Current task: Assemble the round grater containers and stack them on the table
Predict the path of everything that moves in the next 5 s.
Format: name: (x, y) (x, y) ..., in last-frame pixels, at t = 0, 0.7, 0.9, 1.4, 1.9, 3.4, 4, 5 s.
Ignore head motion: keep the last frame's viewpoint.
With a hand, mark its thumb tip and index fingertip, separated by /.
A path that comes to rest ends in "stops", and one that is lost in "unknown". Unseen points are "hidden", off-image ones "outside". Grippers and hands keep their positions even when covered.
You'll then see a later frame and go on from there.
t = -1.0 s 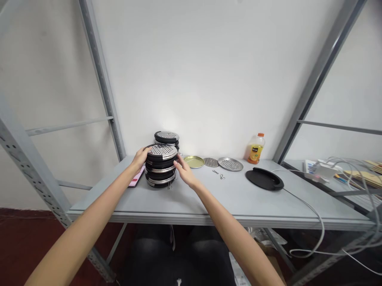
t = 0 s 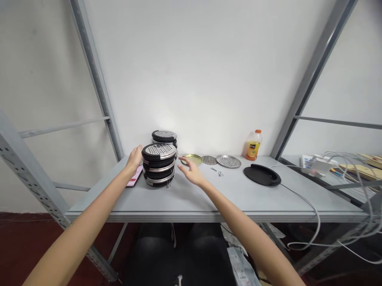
shallow round gold tin: (192, 159) (192, 159) (192, 159) (189, 164) (189, 172) (191, 178) stops
left hand: (144, 146)/(145, 148) (195, 181)/(196, 178) (194, 180)/(196, 179) (191, 180)/(193, 179) (193, 181)/(196, 172) (191, 184)/(192, 187) (193, 185)/(193, 187) (192, 187)/(192, 188)
right hand: (179, 164)/(178, 158) (204, 170)/(202, 167) (201, 167)/(198, 161) (196, 171)/(195, 170) (202, 175)/(199, 175) (210, 173)/(210, 174) (207, 174)/(207, 174) (217, 166)/(220, 163)

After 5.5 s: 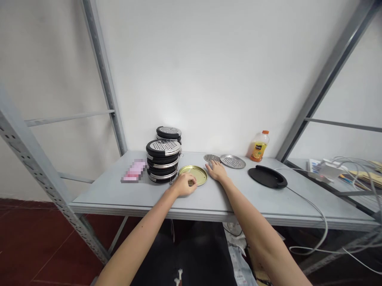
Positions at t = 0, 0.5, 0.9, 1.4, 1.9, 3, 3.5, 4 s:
flat perforated metal grater disc: (212, 158) (206, 162) (207, 166) (207, 167) (206, 166) (200, 170) stops
left hand: (196, 185)/(196, 186) (196, 184)/(196, 186) (195, 184)/(197, 185) (195, 183)/(197, 184) (196, 184)/(197, 184) (193, 176)/(197, 168) (191, 171)/(194, 171) (195, 179)/(197, 178)
right hand: (206, 164)/(210, 161) (207, 167)/(207, 167) (215, 172)/(212, 170) (214, 171)/(213, 171) (214, 172)/(213, 172) (209, 170)/(209, 172) (209, 172)/(207, 170) (210, 169)/(208, 165)

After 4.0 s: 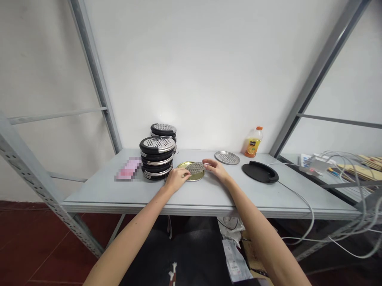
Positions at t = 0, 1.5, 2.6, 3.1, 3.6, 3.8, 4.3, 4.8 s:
shallow round gold tin: (190, 172) (191, 172) (195, 172) (201, 174) (199, 174) (195, 171) stops
flat perforated metal grater disc: (195, 168) (192, 169) (199, 158) (201, 159) (199, 160) (197, 162) (195, 174) (194, 173)
left hand: (190, 175)/(191, 175) (185, 169)/(187, 167) (187, 173)/(187, 164) (192, 182)/(195, 176) (193, 182)/(195, 181) (191, 180)/(191, 176) (189, 178)/(188, 169) (187, 177)/(186, 166)
right hand: (204, 166)/(203, 162) (200, 169)/(199, 168) (208, 161)/(206, 166) (210, 160)/(208, 166) (209, 161)/(205, 162) (206, 164)/(203, 163) (205, 179)/(202, 172) (204, 178)/(205, 169)

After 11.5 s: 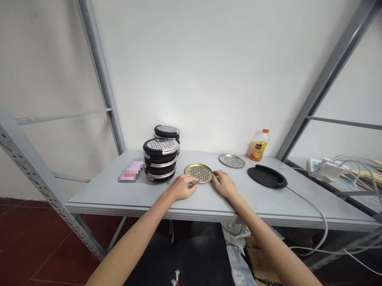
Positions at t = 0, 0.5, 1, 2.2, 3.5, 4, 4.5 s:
left hand: (196, 185)/(200, 183) (196, 184)/(196, 168) (199, 189)/(195, 169) (201, 192)/(196, 170) (199, 191)/(194, 170) (192, 177)/(190, 170) (197, 186)/(192, 167)
right hand: (213, 175)/(212, 175) (212, 173)/(205, 170) (207, 171)/(201, 171) (203, 172)/(200, 175) (205, 169)/(200, 172) (210, 166)/(207, 167) (207, 170)/(204, 165)

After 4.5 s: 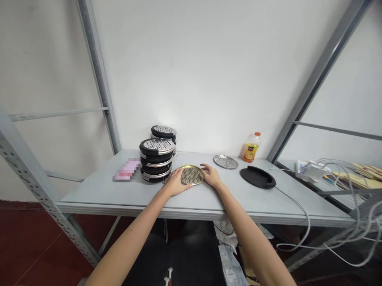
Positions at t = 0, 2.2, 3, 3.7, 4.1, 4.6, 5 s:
left hand: (192, 186)/(187, 167) (194, 189)/(189, 169) (193, 188)/(190, 169) (187, 181)/(188, 178) (186, 180)/(188, 179) (185, 178)/(187, 178) (183, 174)/(186, 174)
right hand: (202, 170)/(199, 165) (201, 172)/(201, 174) (202, 171)/(201, 172) (209, 168)/(205, 167) (208, 168)/(203, 167) (209, 167)/(203, 165) (208, 173)/(204, 166)

